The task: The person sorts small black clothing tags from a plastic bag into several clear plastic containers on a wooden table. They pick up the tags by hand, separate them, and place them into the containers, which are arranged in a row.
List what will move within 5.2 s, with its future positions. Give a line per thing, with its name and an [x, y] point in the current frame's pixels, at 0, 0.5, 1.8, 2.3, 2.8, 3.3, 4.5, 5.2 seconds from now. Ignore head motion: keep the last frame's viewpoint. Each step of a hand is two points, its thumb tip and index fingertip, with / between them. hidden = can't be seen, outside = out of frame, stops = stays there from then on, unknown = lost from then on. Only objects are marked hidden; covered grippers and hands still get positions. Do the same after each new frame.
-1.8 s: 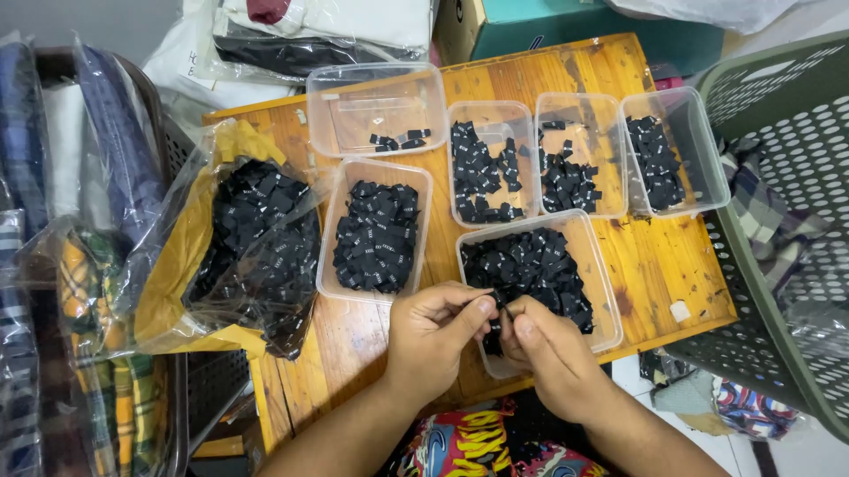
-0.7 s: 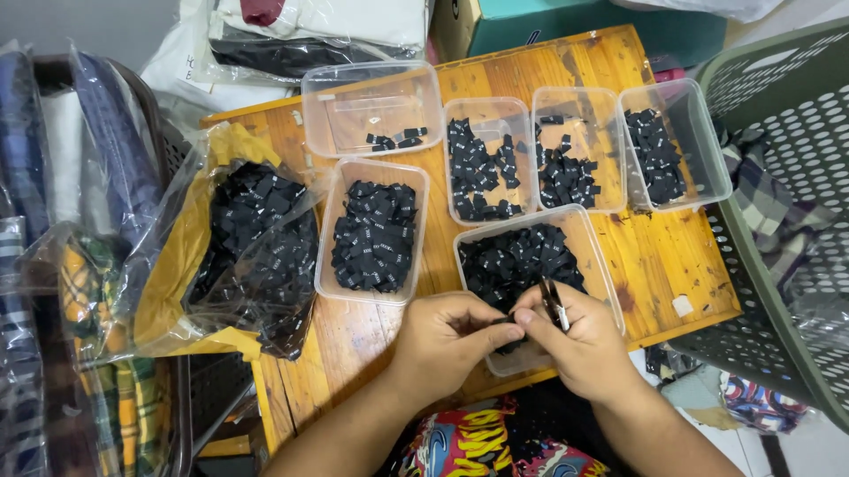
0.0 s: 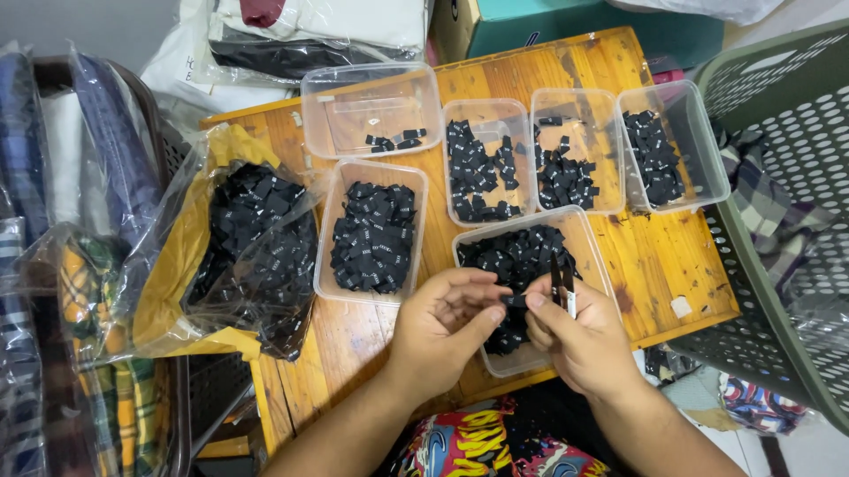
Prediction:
black thread snips: [564, 285] [552, 277] [542, 294] [544, 294] [541, 296] [557, 296] [514, 311] [506, 313]
small black clothing tag: [515, 301] [477, 282] [508, 300] [497, 293] [477, 279] [510, 297] [497, 302] [491, 302]
left hand: [500, 313]/[494, 280] [476, 289]/[475, 274] [501, 304]/[506, 284] [487, 294]/[485, 274] [470, 281]/[464, 267] [503, 310]/[505, 283] [484, 303]/[489, 295] [480, 304]/[485, 296]
right hand: [533, 298]/[529, 307] [541, 287]/[544, 258] [514, 315]/[514, 313] [512, 314]/[506, 310] [508, 314]/[507, 314] [519, 308]/[520, 307] [517, 325]/[507, 315] [509, 326]/[496, 320]

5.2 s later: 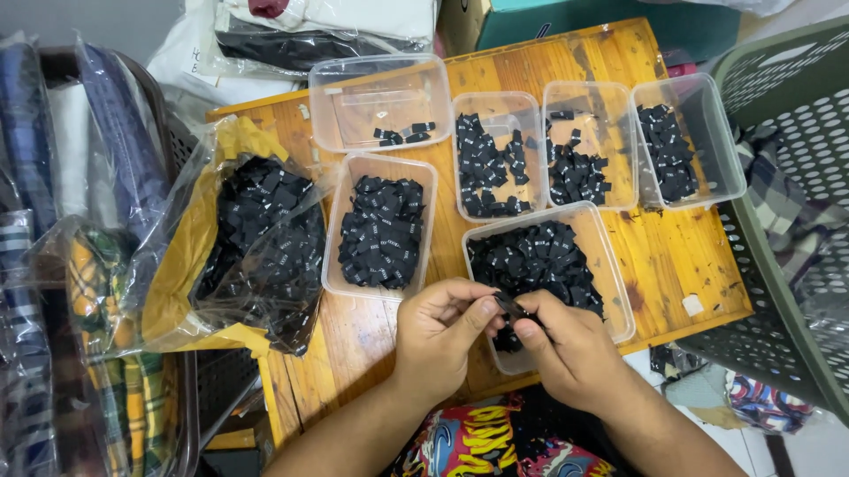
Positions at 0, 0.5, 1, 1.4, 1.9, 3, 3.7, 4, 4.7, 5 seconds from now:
black thread snips: [517, 311] [517, 310] [572, 284] [606, 189] [652, 198] [649, 187] [635, 171] [614, 173] [590, 201] [590, 200]
small black clothing tag: [503, 301] [503, 301] [514, 288] [563, 221] [623, 222] [598, 224] [583, 187] [585, 171] [601, 178] [605, 179]
left hand: [491, 303]/[496, 295] [491, 303]/[494, 297] [500, 294]/[505, 282] [555, 232]/[552, 216] [654, 229]/[645, 158] [595, 235]/[595, 244] [599, 185]/[608, 158] [576, 179]/[576, 172] [596, 184]/[599, 182] [601, 186]/[601, 186]
right hand: [521, 325]/[506, 319] [522, 324]/[510, 319] [582, 299]/[558, 294] [627, 209]/[581, 203] [618, 219]/[614, 231] [605, 219]/[599, 219] [581, 187]/[580, 189] [653, 172]/[590, 211] [619, 213]/[578, 234] [614, 212]/[582, 234]

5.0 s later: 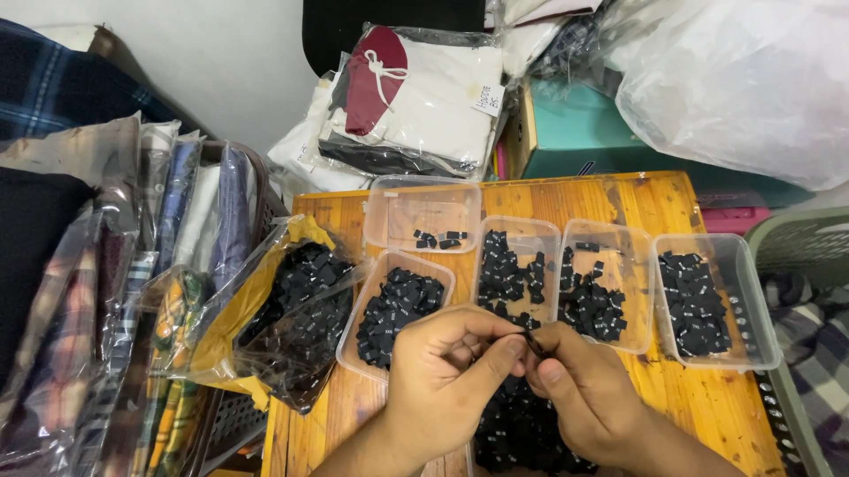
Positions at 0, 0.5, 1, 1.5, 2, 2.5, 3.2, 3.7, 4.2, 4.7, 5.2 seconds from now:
black thread snips: [536, 346] [536, 346] [536, 345] [546, 342] [619, 307] [628, 283] [614, 300] [621, 302] [602, 310] [594, 324] [592, 326]
clear plastic container of black tags: [395, 315] [395, 315] [395, 315] [395, 315] [395, 315] [404, 317] [403, 310] [407, 300] stops
left hand: [521, 342]/[521, 342] [525, 347]/[522, 343] [521, 342]/[521, 342] [520, 341]/[520, 338] [427, 321]/[428, 289] [407, 344]/[410, 321] [424, 380]/[429, 368] [459, 382]/[475, 364] [537, 402]/[562, 388] [523, 403]/[540, 402] [546, 409]/[585, 399]
right hand: [546, 363]/[530, 373] [547, 367]/[525, 369] [546, 364]/[528, 370] [561, 359]/[541, 376] [633, 331]/[600, 342] [645, 301]/[612, 314] [629, 312]/[602, 328] [636, 319]/[607, 328] [622, 330]/[593, 338] [619, 345]/[589, 345] [617, 345]/[586, 345]

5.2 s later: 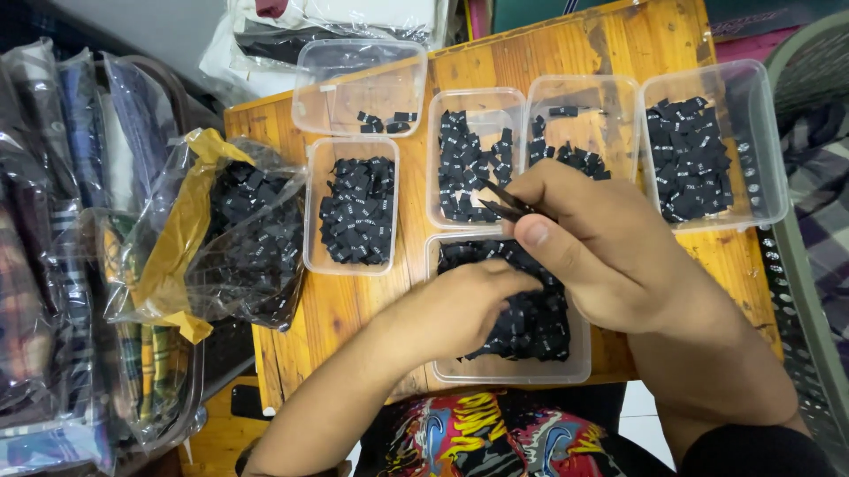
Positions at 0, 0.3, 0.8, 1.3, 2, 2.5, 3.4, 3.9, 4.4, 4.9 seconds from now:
black thread snips: [509, 205] [517, 198] [512, 205] [521, 206] [526, 238] [535, 242] [567, 194] [551, 219] [547, 216] [495, 208]
small black clothing tag: hidden hidden hidden hidden [483, 270] [502, 261] [510, 236] [492, 254] [485, 245] [455, 228]
left hand: [502, 301]/[544, 285] [487, 298]/[526, 268] [488, 306]/[514, 273] [502, 325]/[513, 311] [479, 286]/[470, 253] [499, 273]/[484, 241] [489, 242]/[485, 232] [476, 258]/[460, 228] [488, 265]/[482, 225] [450, 241]/[447, 229]
right hand: [532, 225]/[510, 229] [539, 219]/[519, 221] [538, 226]/[514, 231] [541, 226]/[516, 231] [501, 271]/[512, 266] [519, 270]/[524, 270] [530, 234]/[520, 219] [504, 260]/[507, 246] [499, 247]/[513, 248] [499, 224]/[485, 241]

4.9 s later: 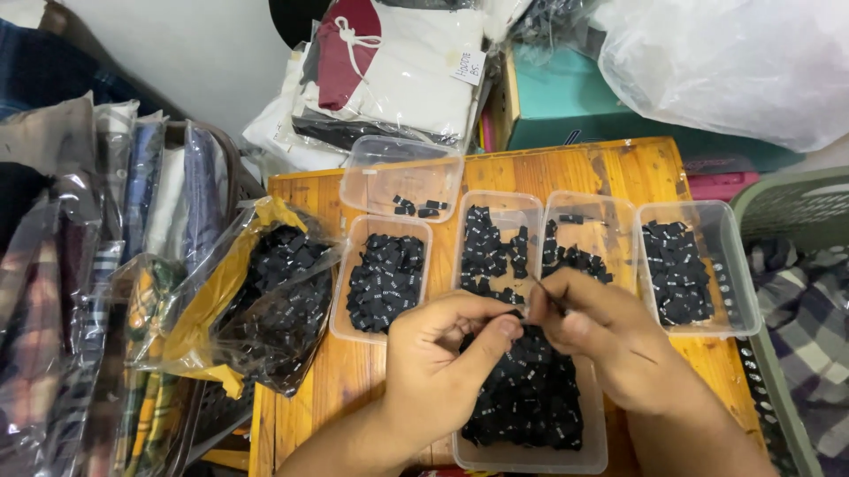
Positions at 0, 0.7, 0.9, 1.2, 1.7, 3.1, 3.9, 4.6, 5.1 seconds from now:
black thread snips: [553, 301] [514, 316] [513, 314] [511, 312] [510, 311] [511, 310] [509, 308] [513, 302] [511, 309]
small black clothing tag: [520, 314] [494, 303] stops
left hand: [515, 324]/[513, 314] [489, 317]/[489, 308] [492, 316]/[492, 311] [490, 314]/[492, 309] [488, 311]/[490, 309] [491, 313]/[493, 314] stops
right hand: [565, 316]/[536, 327] [529, 321]/[520, 353] [530, 322]/[521, 350] [527, 323]/[516, 348] [526, 320]/[516, 345] stops

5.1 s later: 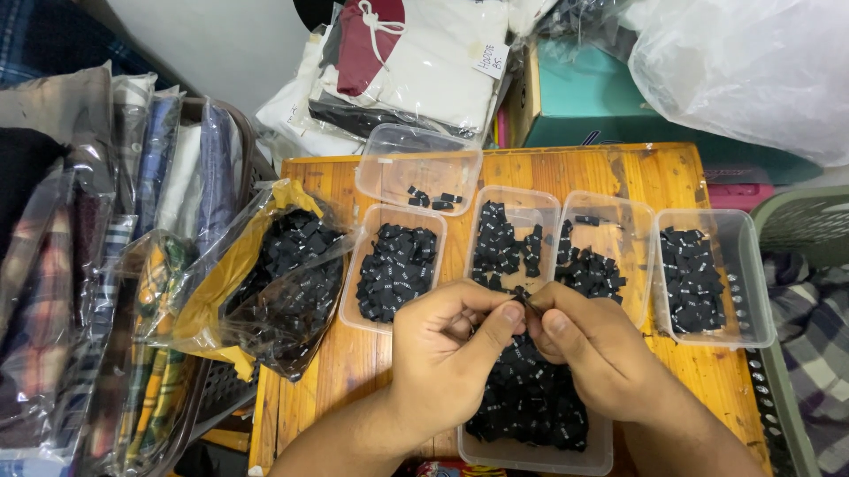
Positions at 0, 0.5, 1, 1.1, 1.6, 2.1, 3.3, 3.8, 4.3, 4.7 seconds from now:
black thread snips: [533, 306] [535, 306] [585, 299] [587, 297] [577, 301] [598, 270] [593, 320] [586, 321] [596, 274] [577, 276]
small black clothing tag: [519, 298] [521, 302] [532, 321] [534, 319] [535, 326] [543, 288] [544, 351] [540, 351] [542, 300] [533, 295]
left hand: [516, 308]/[518, 313] [520, 310]/[521, 315] [542, 327]/[542, 316] [541, 328]/[535, 321] [543, 334]/[540, 324] [548, 328]/[535, 283] [546, 363]/[519, 253] [545, 366]/[530, 257] [530, 319]/[536, 304] [522, 304]/[525, 302]
right hand: [550, 314]/[536, 341] [548, 313]/[538, 342] [544, 315]/[547, 317] [549, 311]/[551, 312] [546, 317]/[551, 324] [567, 288]/[559, 299] [561, 342]/[557, 345] [546, 345]/[553, 347] [555, 294]/[557, 311] [560, 297]/[543, 283]

